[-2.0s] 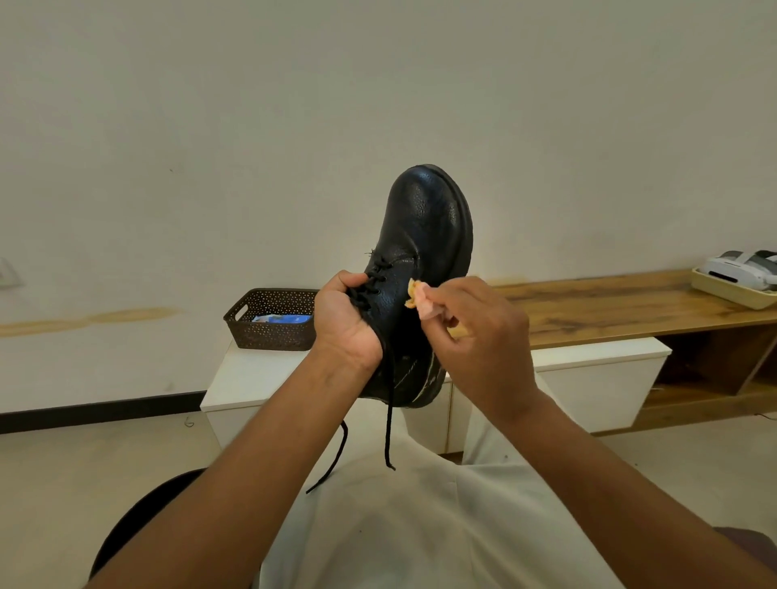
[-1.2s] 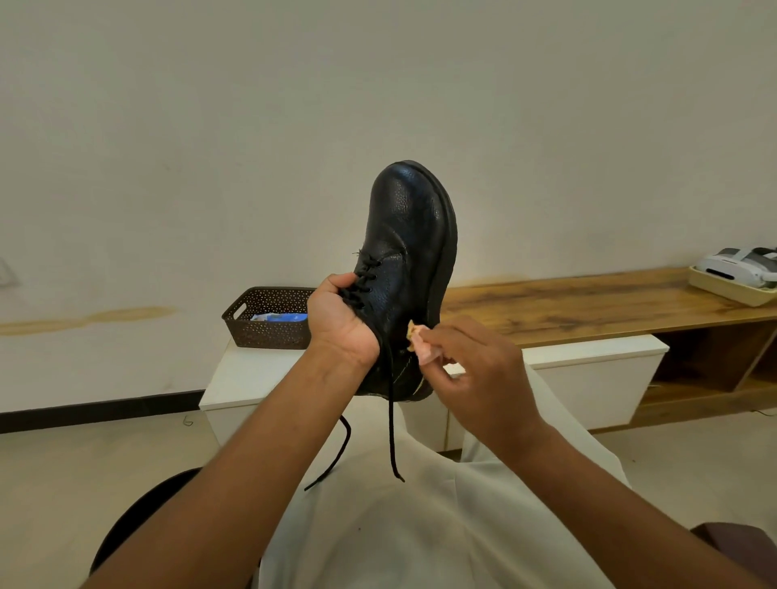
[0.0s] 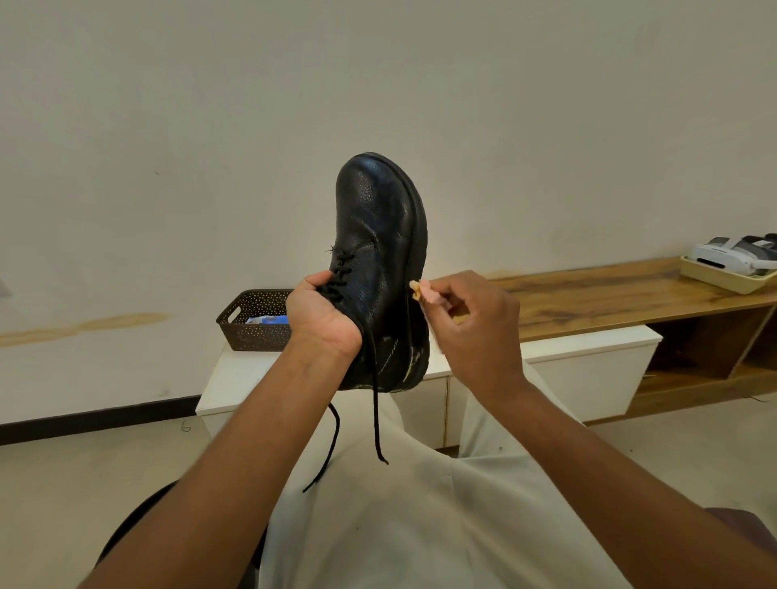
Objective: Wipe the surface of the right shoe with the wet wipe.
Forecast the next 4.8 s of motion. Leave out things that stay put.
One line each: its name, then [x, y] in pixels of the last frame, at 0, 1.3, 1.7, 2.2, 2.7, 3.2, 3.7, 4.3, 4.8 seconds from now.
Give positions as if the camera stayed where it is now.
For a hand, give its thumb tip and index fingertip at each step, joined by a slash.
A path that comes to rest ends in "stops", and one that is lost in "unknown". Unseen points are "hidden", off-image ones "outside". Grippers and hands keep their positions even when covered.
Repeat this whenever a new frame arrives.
crumpled stained wet wipe: [422, 291] [384, 337] [414, 334] [410, 340] [394, 346] [386, 347] [371, 320] [367, 383] [376, 341]
left hand: [338, 272]/[353, 260] [336, 270]/[353, 257] [330, 265]/[345, 255] [331, 267]/[347, 254] [334, 268]/[350, 258] [339, 273]/[355, 262] [349, 276]/[367, 265] [332, 273]/[337, 267] [334, 272]/[347, 262]
right hand: [426, 292]/[430, 293] [388, 333]/[391, 335] [418, 336]/[421, 342] [413, 340]/[415, 345] [399, 343]/[403, 349] [390, 344]/[395, 347] [384, 319]/[383, 306] [371, 384]/[372, 368] [385, 342]/[384, 330]

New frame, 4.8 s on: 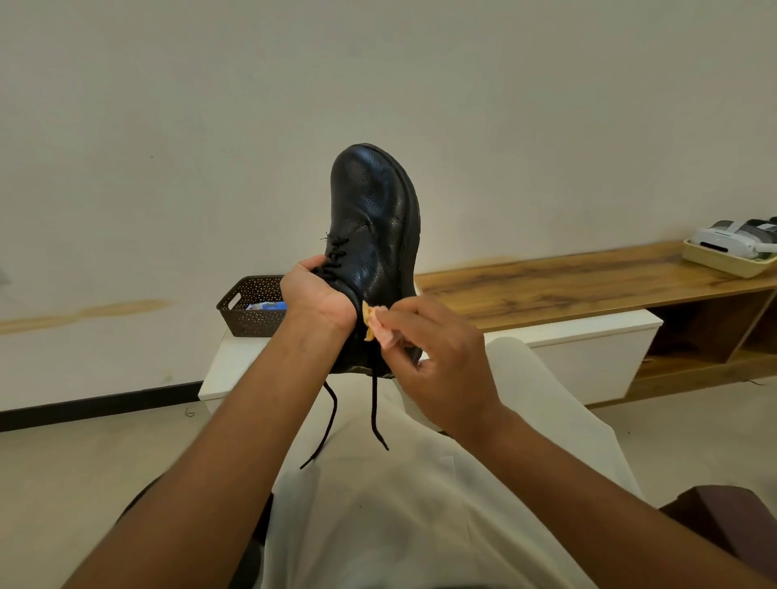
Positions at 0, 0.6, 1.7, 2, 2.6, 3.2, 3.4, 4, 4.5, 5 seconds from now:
black leather right shoe: [370, 255] [382, 253] [374, 255] [376, 243] [397, 272] [394, 255] [388, 248] [364, 251] [362, 266] [369, 278]
crumpled stained wet wipe: [376, 323] [368, 310] [417, 336] [450, 317] [469, 281] [460, 275] [426, 289] [440, 287] [450, 305] [456, 310]
left hand: [333, 255]/[346, 244] [322, 223]/[371, 223] [316, 232]/[348, 235] [325, 231]/[341, 237] [356, 227]/[371, 227] [369, 239]/[368, 221] [372, 246]/[374, 217] [350, 252]/[360, 239] [345, 266]/[350, 254] [355, 279]/[359, 267]
right hand: [385, 324]/[384, 312] [383, 308]/[380, 297] [416, 340]/[419, 333] [450, 311]/[447, 315] [464, 281]/[466, 282] [464, 277]/[461, 265] [439, 292]/[431, 277] [451, 292]/[451, 276] [455, 306]/[458, 298] [461, 313]/[463, 319]

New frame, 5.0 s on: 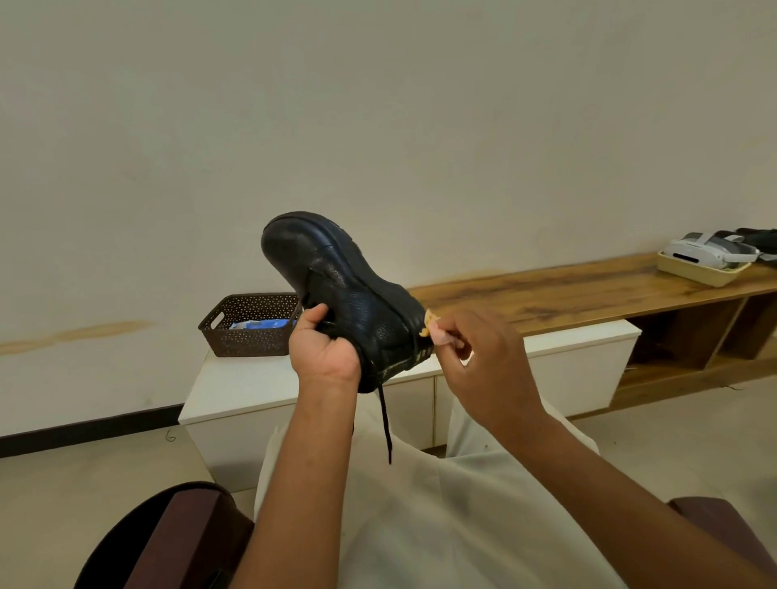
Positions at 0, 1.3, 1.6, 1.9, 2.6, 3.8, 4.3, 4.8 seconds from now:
black leather right shoe: [350, 299] [382, 263] [389, 264] [389, 267] [389, 291] [372, 309] [368, 314] [363, 315]
crumpled stained wet wipe: [436, 329] [447, 305] [466, 294] [467, 286] [447, 260] [401, 302] [435, 291] [429, 290]
left hand: [336, 300]/[339, 287] [339, 244]/[338, 237] [375, 229]/[378, 228] [365, 256]/[376, 234] [371, 252]/[412, 257] [364, 288]/[407, 281] [357, 295]/[382, 285] [349, 293]/[369, 285]
right hand: [441, 332]/[443, 337] [431, 309]/[438, 304] [450, 293]/[454, 290] [458, 287]/[457, 287] [456, 255]/[451, 264] [414, 304]/[404, 294] [446, 296]/[439, 289] [438, 289]/[436, 283]

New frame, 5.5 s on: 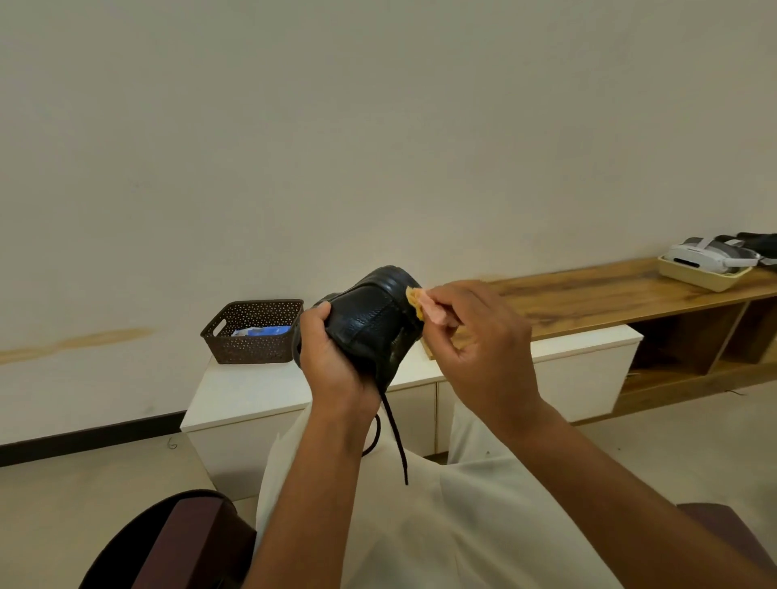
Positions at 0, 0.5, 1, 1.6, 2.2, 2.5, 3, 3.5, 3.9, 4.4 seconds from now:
black leather right shoe: [368, 323] [372, 328] [373, 300] [365, 324] [373, 328] [393, 317] [370, 312] [384, 328] [395, 324] [367, 325]
crumpled stained wet wipe: [425, 305] [416, 297] [369, 330] [391, 313] [421, 299] [442, 286] [413, 317] [419, 310] [425, 282] [432, 335]
left hand: [338, 301]/[355, 289] [339, 309]/[364, 300] [342, 287]/[386, 289] [335, 290]/[377, 287] [319, 293]/[359, 286] [340, 287]/[377, 272] [331, 291]/[347, 271] [349, 308]/[362, 282] [365, 310]/[377, 282] [309, 303]/[316, 286]
right hand: [438, 307]/[437, 296] [431, 296]/[426, 286] [387, 330]/[380, 316] [408, 309]/[403, 300] [434, 297]/[431, 284] [445, 286]/[446, 279] [416, 323]/[420, 315] [426, 315]/[431, 305] [433, 277]/[436, 278] [433, 339]/[437, 334]

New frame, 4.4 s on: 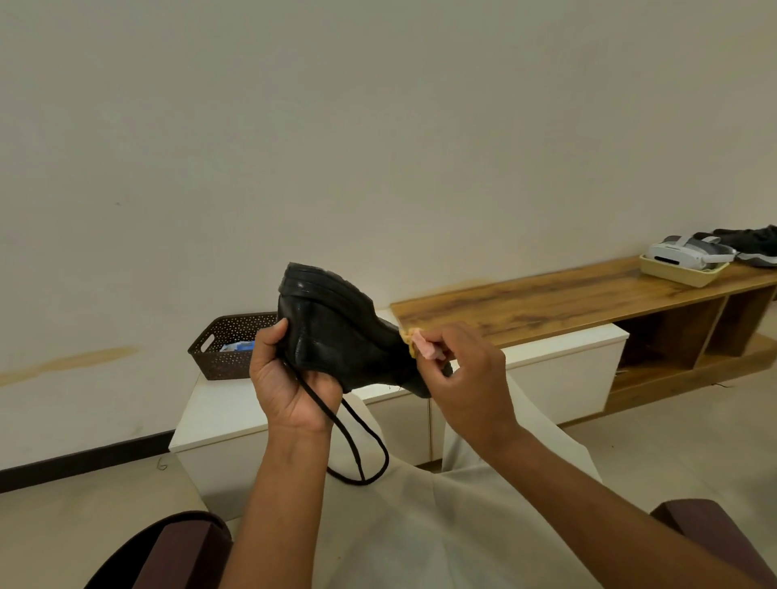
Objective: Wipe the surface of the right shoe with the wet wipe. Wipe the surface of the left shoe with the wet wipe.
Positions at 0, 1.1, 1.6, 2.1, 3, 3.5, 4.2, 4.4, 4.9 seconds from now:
black leather right shoe: [352, 338] [340, 342] [349, 341] [352, 310] [348, 293] [376, 323] [384, 344] [386, 343] [392, 359]
crumpled stained wet wipe: [419, 344] [332, 319] [386, 384] [450, 294] [406, 272] [397, 268] [394, 285] [396, 287] [372, 286]
left hand: [293, 318]/[300, 300] [313, 316]/[330, 301] [307, 317]/[314, 304] [362, 290]/[348, 277] [389, 324]/[379, 327] [391, 333]/[382, 340] [398, 338]/[392, 337] [400, 338]/[394, 338] [370, 325]/[374, 316]
right hand: [419, 348]/[424, 342] [355, 316]/[343, 308] [394, 386]/[385, 379] [448, 294]/[446, 282] [404, 268]/[403, 272] [396, 266]/[394, 271] [393, 283]/[391, 281] [394, 286]/[391, 283] [371, 286]/[369, 281]

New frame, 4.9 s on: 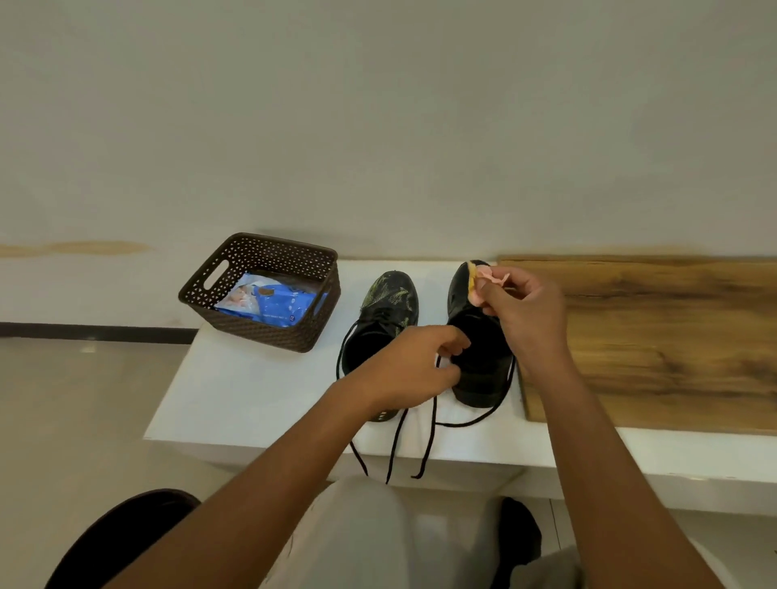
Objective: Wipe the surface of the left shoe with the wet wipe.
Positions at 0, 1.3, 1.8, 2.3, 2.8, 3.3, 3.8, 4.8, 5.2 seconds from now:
black leather left shoe with yellow stains: [381, 328] [388, 328] [397, 312] [426, 349] outside hidden hidden hidden hidden
crumpled stained wet wipe: [482, 282] [433, 295] [436, 298] [510, 367] hidden hidden hidden hidden hidden
left hand: [456, 367]/[470, 339] [392, 301]/[391, 304] [398, 310]/[399, 300] [419, 389]/[427, 350] unknown
right hand: [480, 278]/[478, 272] [433, 292]/[429, 284] [434, 295]/[428, 290] [507, 363]/[497, 351] unknown

